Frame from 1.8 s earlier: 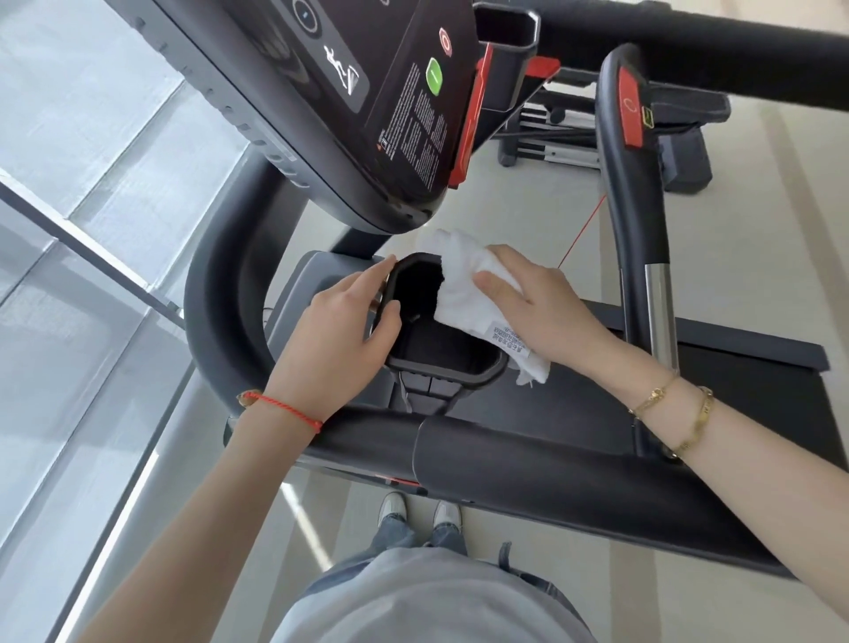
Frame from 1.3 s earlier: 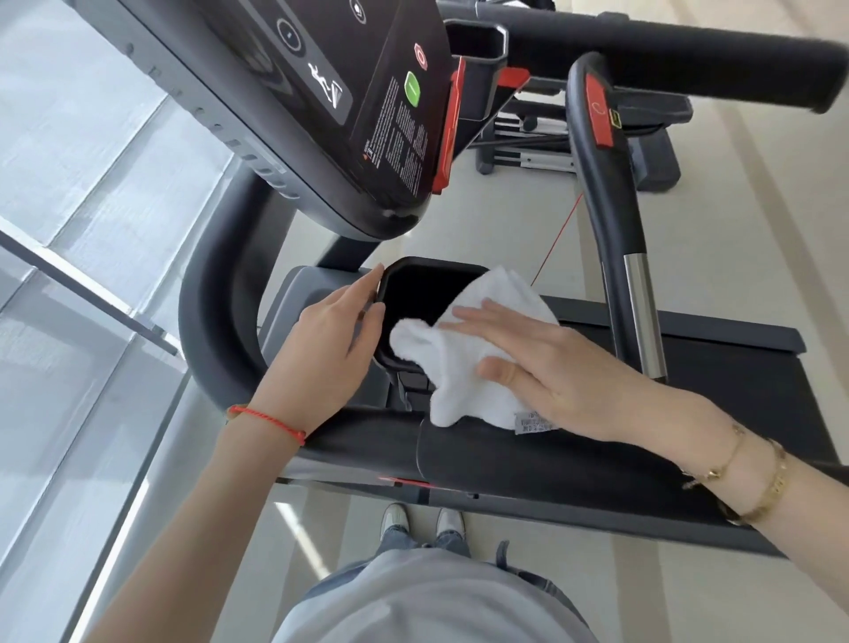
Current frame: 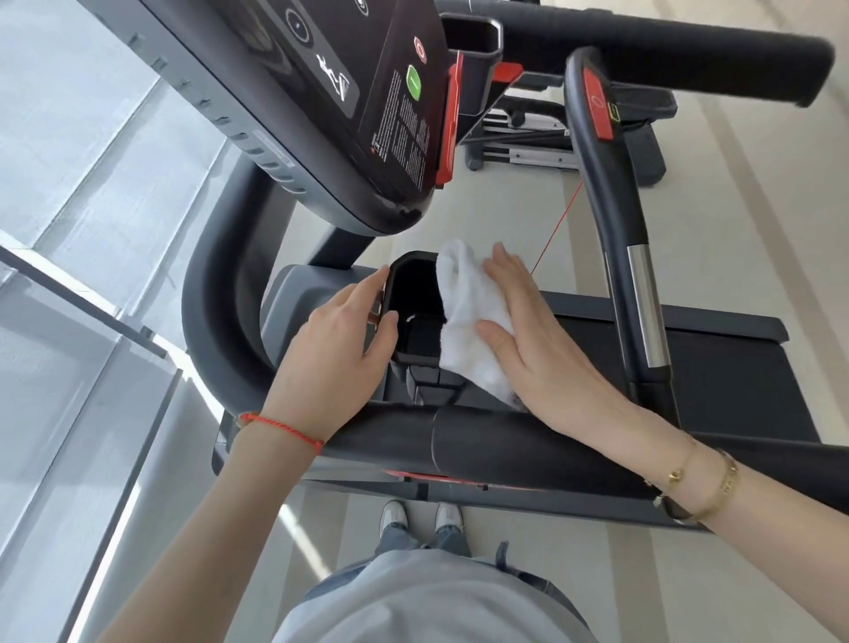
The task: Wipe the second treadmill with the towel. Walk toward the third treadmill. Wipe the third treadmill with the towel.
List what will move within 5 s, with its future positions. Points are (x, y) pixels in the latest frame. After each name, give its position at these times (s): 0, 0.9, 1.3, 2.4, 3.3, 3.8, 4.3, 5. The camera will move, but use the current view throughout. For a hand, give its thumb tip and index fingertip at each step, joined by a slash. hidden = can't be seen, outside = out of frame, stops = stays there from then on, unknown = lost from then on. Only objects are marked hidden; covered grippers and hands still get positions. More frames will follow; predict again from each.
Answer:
white towel: (470, 318) (433, 280) (476, 306) (498, 398) outside outside hidden hidden
left hand: (393, 311)/(390, 263) (393, 308)/(392, 256) (392, 309)/(389, 256) (419, 386)/(442, 355) outside/(764, 634) outside outside unknown
right hand: (479, 317)/(487, 253) (425, 262)/(430, 253) (472, 306)/(498, 245) (506, 434)/(507, 372) outside outside unknown

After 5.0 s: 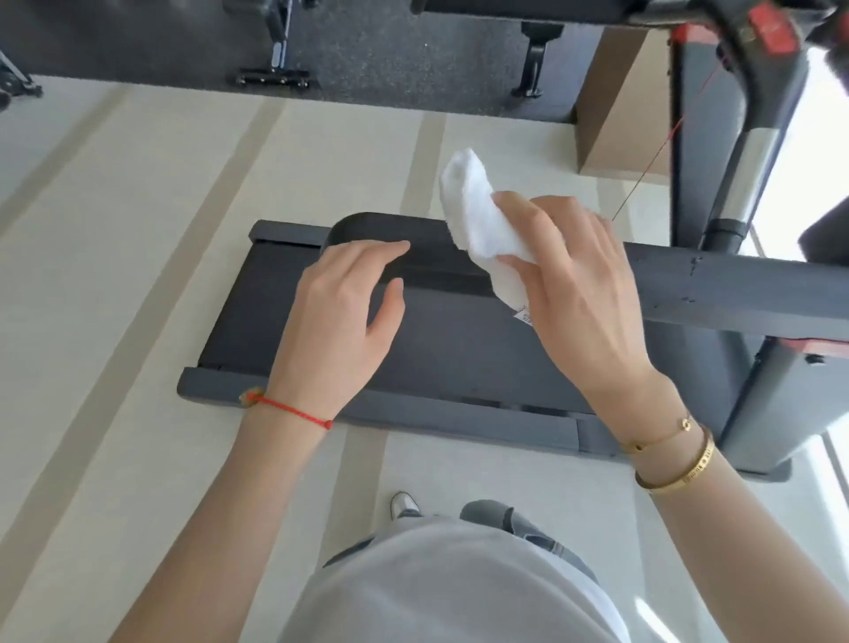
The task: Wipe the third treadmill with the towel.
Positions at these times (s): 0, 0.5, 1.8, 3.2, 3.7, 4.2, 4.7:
white towel: (486, 232) (498, 246) (485, 240) (426, 233) (608, 259) (629, 262) (634, 260)
left hand: (390, 284)/(401, 249) (416, 232)/(427, 211) (365, 214)/(374, 204) (368, 215)/(383, 207) (499, 222)/(503, 219) (552, 216)/(537, 253) (555, 211)/(538, 247)
right hand: (525, 242)/(512, 200) (495, 244)/(504, 222) (478, 217)/(484, 218) (422, 211)/(437, 215) (626, 230)/(627, 240) (638, 248)/(636, 236) (644, 237)/(645, 249)

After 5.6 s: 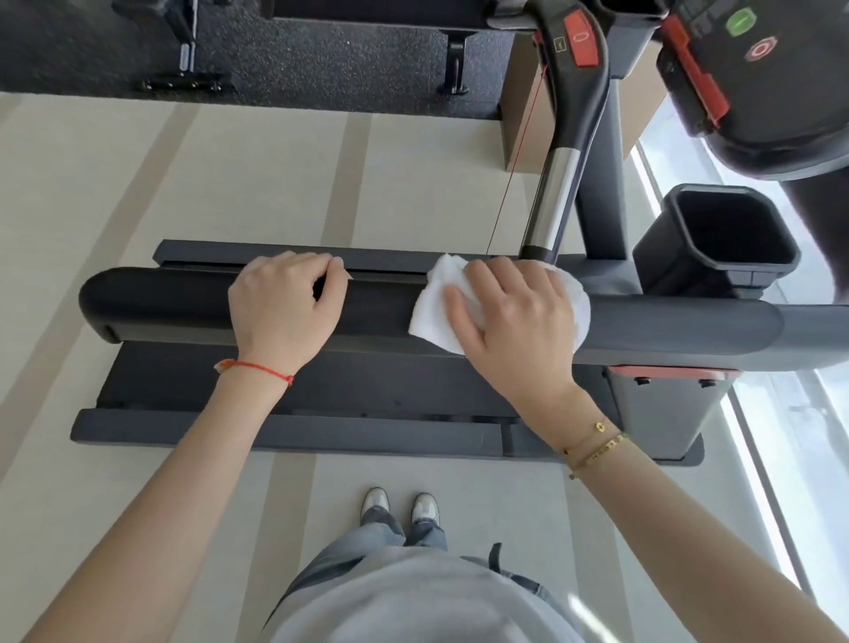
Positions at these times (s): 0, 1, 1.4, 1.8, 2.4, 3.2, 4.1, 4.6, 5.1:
white towel: (462, 305) (337, 287) (229, 290) (159, 282) (162, 283) (217, 287) (157, 286) (210, 281) (343, 296)
left hand: (327, 252)/(330, 287) (262, 270)/(276, 268) (133, 272)/(155, 265) (92, 265)/(128, 264) (91, 269)/(127, 263) (86, 265)/(123, 257) (86, 270)/(126, 264) (114, 276)/(138, 265) (254, 283)/(272, 277)
right hand: (466, 274)/(483, 290) (311, 255)/(354, 279) (202, 295)/(228, 260) (126, 257)/(180, 262) (135, 258)/(187, 267) (200, 276)/(232, 261) (133, 262)/(174, 274) (207, 251)/(239, 280) (345, 271)/(361, 276)

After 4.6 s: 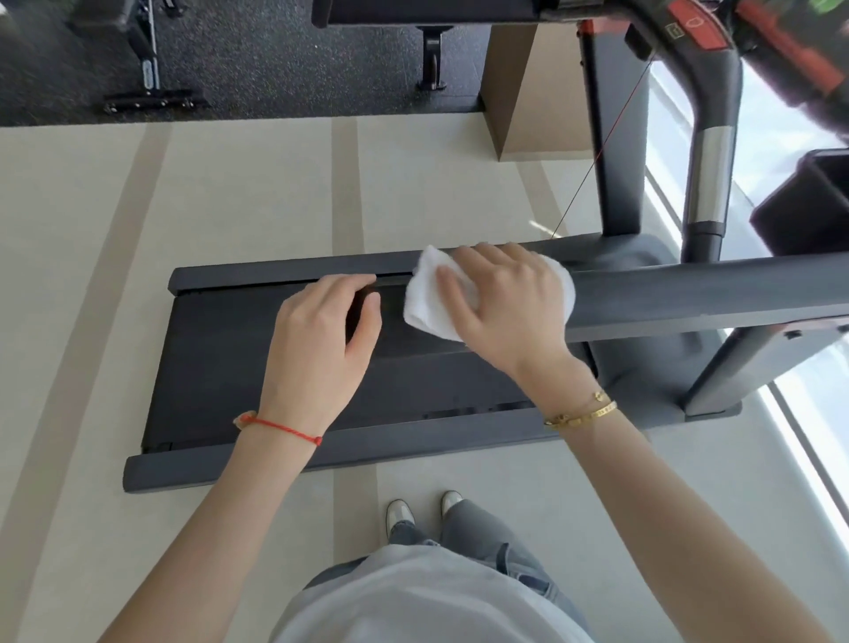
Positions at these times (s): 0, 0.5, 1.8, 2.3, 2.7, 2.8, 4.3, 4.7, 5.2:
white towel: (451, 292) (580, 290) (746, 278) (805, 273) outside outside (823, 181) outside outside
left hand: (366, 298)/(371, 285) (507, 287)/(503, 280) (676, 263)/(667, 274) (764, 256)/(748, 266) (792, 250)/(784, 250) (804, 250)/(796, 249) (828, 183)/(792, 164) (836, 181)/(804, 162) (830, 181)/(804, 160)
right hand: (457, 262)/(473, 287) (593, 264)/(589, 269) (758, 259)/(753, 265) (823, 248)/(807, 259) outside outside (825, 167)/(802, 144) outside/(839, 132) outside

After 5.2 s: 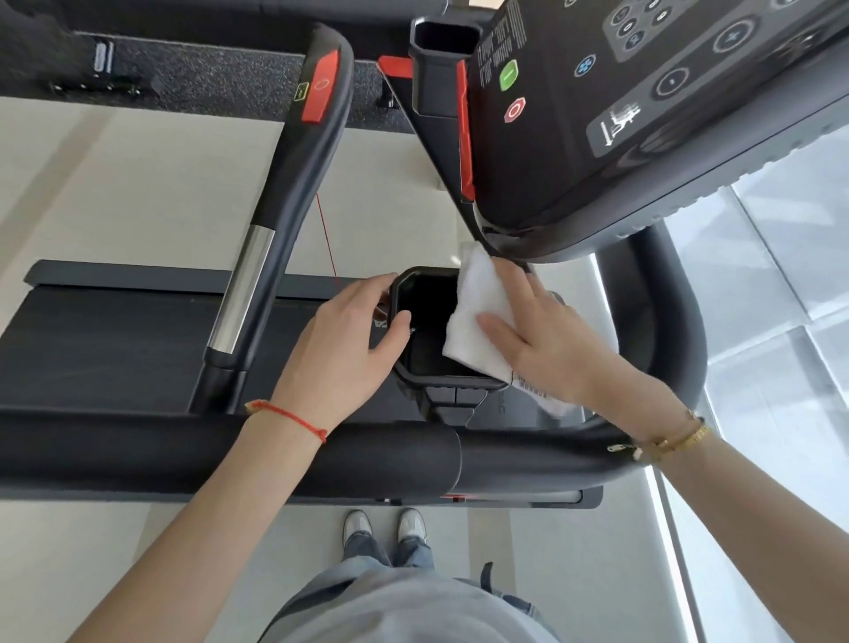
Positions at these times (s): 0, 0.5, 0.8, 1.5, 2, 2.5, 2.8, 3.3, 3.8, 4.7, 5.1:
white towel: (483, 321) (488, 324) (475, 318) (470, 316) (443, 303) (484, 323) (491, 333) (456, 305) (458, 307) (476, 317) (487, 328)
right hand: (483, 311)/(488, 257) (488, 318)/(493, 276) (476, 311)/(471, 249) (479, 311)/(459, 253) (438, 283)/(425, 248) (487, 306)/(496, 258) (491, 327)/(511, 286) (455, 286)/(449, 256) (456, 296)/(439, 252) (473, 312)/(489, 255) (479, 292)/(501, 280)

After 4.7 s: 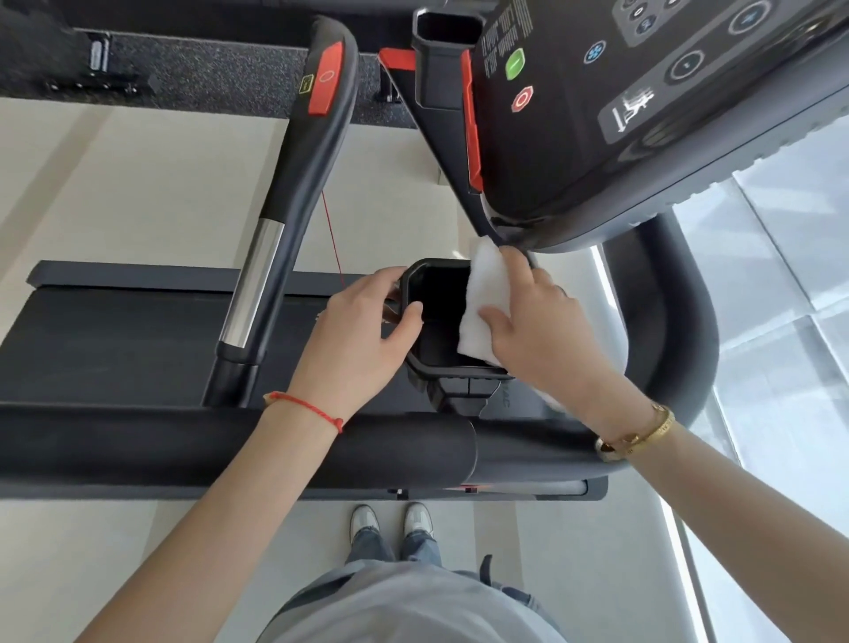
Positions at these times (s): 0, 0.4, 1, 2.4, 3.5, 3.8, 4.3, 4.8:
white towel: (487, 308) (497, 319) (492, 312) (495, 318) (478, 310) (439, 298) (493, 305) (480, 362)
left hand: (418, 300)/(416, 267) (415, 300)/(416, 273) (415, 300)/(419, 273) (417, 303)/(422, 272) (415, 302)/(419, 275) (414, 303)/(409, 292) (416, 306)/(405, 265) (388, 362)/(397, 314)
right hand: (484, 303)/(499, 246) (489, 283)/(510, 271) (486, 295)/(484, 256) (491, 297)/(507, 266) (479, 305)/(474, 236) (421, 278)/(400, 244) (490, 281)/(475, 239) (472, 361)/(448, 367)

